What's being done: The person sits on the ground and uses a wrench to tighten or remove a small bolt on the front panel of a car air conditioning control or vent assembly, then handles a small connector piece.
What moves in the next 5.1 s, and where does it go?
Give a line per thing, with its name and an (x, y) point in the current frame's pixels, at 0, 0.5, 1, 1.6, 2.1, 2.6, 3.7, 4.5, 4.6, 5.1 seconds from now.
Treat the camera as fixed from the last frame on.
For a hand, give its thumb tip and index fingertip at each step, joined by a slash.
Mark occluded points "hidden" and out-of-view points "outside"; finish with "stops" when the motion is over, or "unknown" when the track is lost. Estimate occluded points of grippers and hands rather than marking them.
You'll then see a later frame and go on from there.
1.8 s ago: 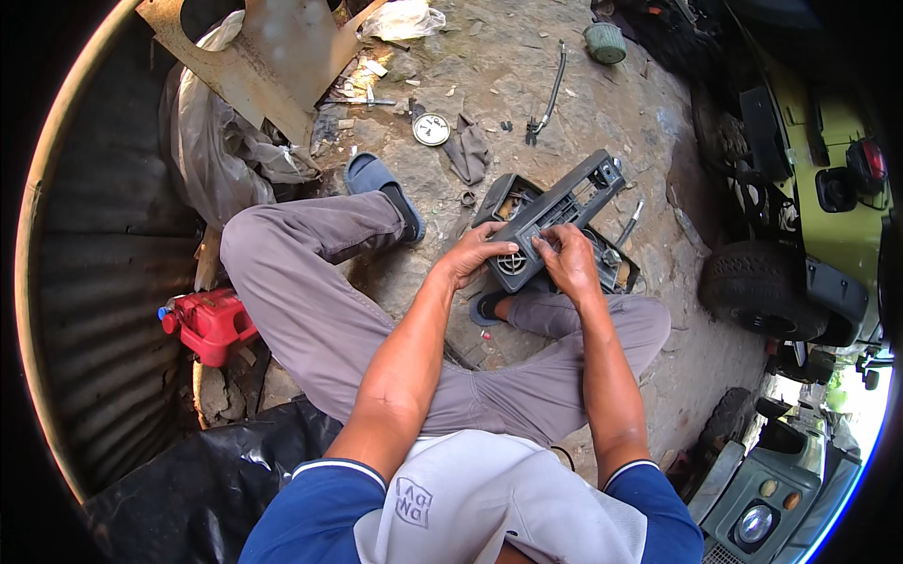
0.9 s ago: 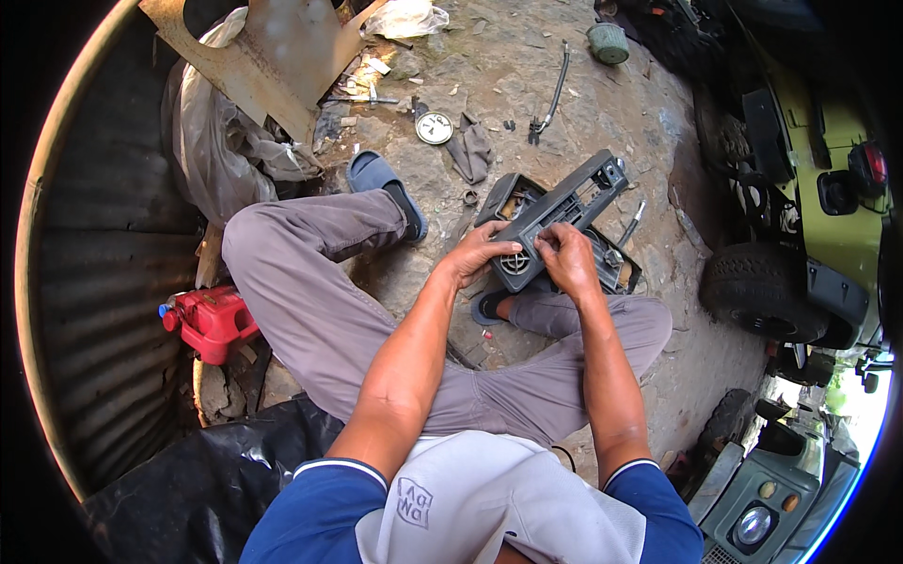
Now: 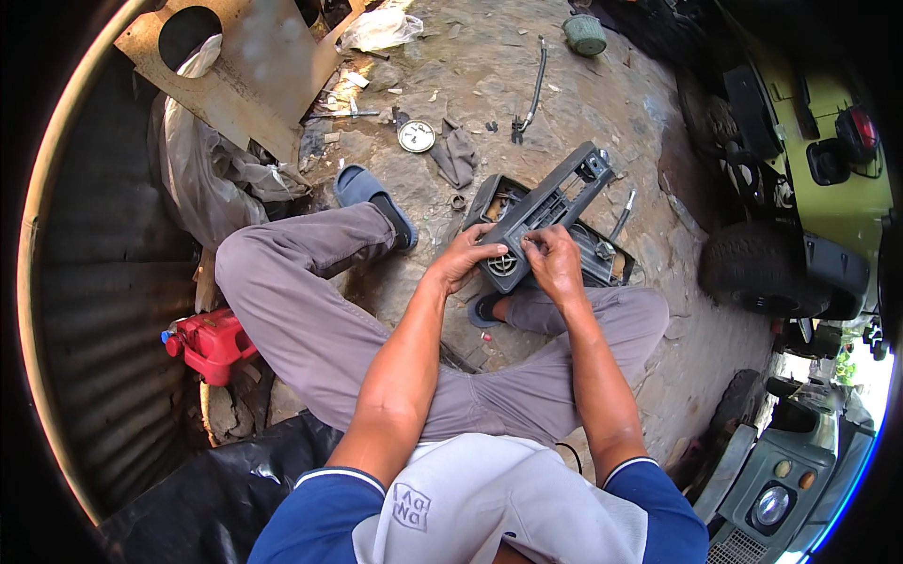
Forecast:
right hand: (526, 244)/(530, 236) (530, 245)/(530, 239) (530, 245)/(533, 243) (529, 243)/(539, 246) (528, 238)/(538, 246) (540, 239)/(548, 240) (532, 248)/(532, 237) (534, 247)/(532, 241) (536, 250)/(534, 245) (537, 249)/(537, 246)

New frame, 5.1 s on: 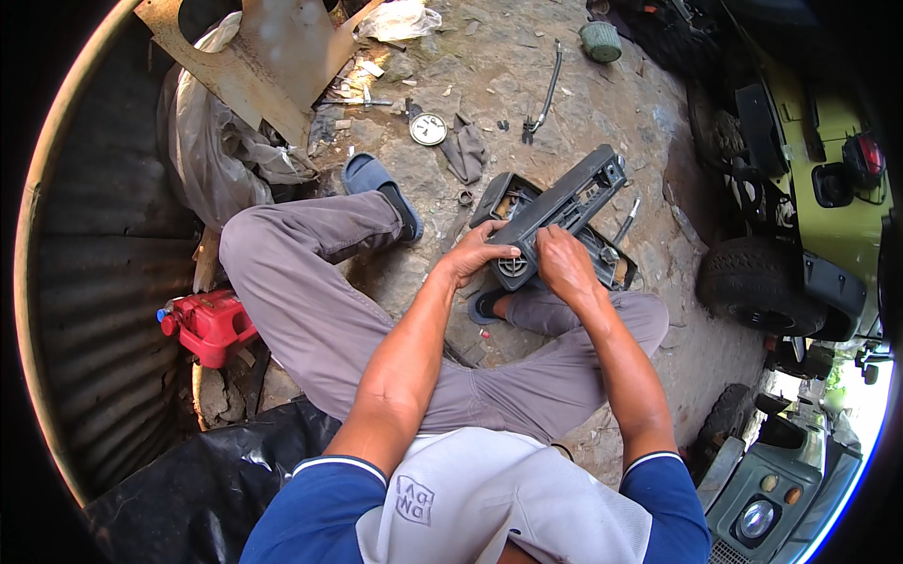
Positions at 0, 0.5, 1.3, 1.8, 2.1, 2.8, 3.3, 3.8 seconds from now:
left hand: (517, 252)/(512, 226) (518, 249)/(515, 227) (514, 248)/(511, 227) (513, 249)/(510, 227) (514, 250)/(509, 228) (502, 248)/(501, 227) stops
right hand: (545, 249)/(545, 245) (538, 242)/(543, 242) (542, 248)/(548, 239) (534, 243)/(538, 241) (534, 245)/(539, 243) (531, 248)/(527, 234) (527, 246)/(528, 242) (530, 244)/(527, 233)

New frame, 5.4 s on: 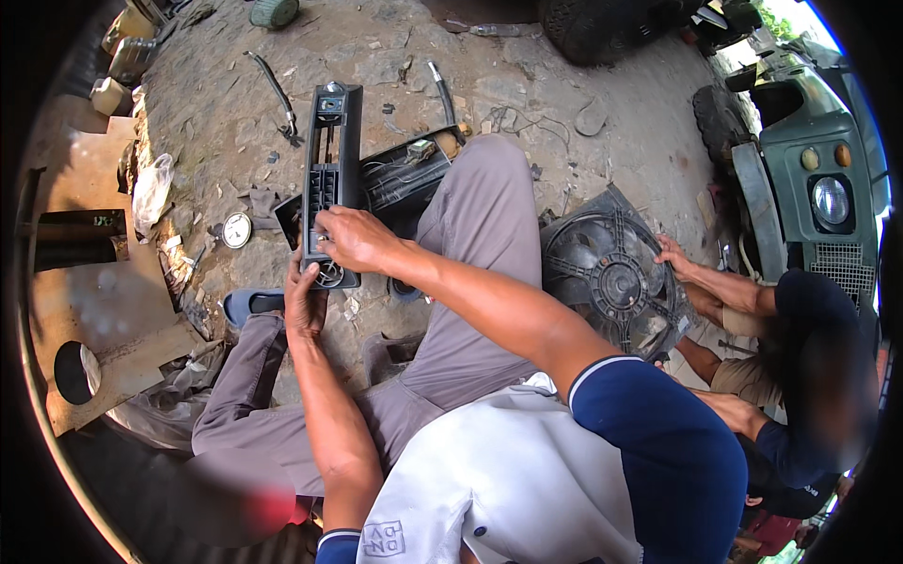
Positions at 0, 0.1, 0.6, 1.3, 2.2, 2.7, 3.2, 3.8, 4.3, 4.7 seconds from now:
right hand: (325, 242)/(325, 234) (324, 243)/(327, 236) (319, 241)/(316, 237) (319, 253)/(321, 233) (335, 224)/(328, 221) (332, 231)/(332, 226) stops

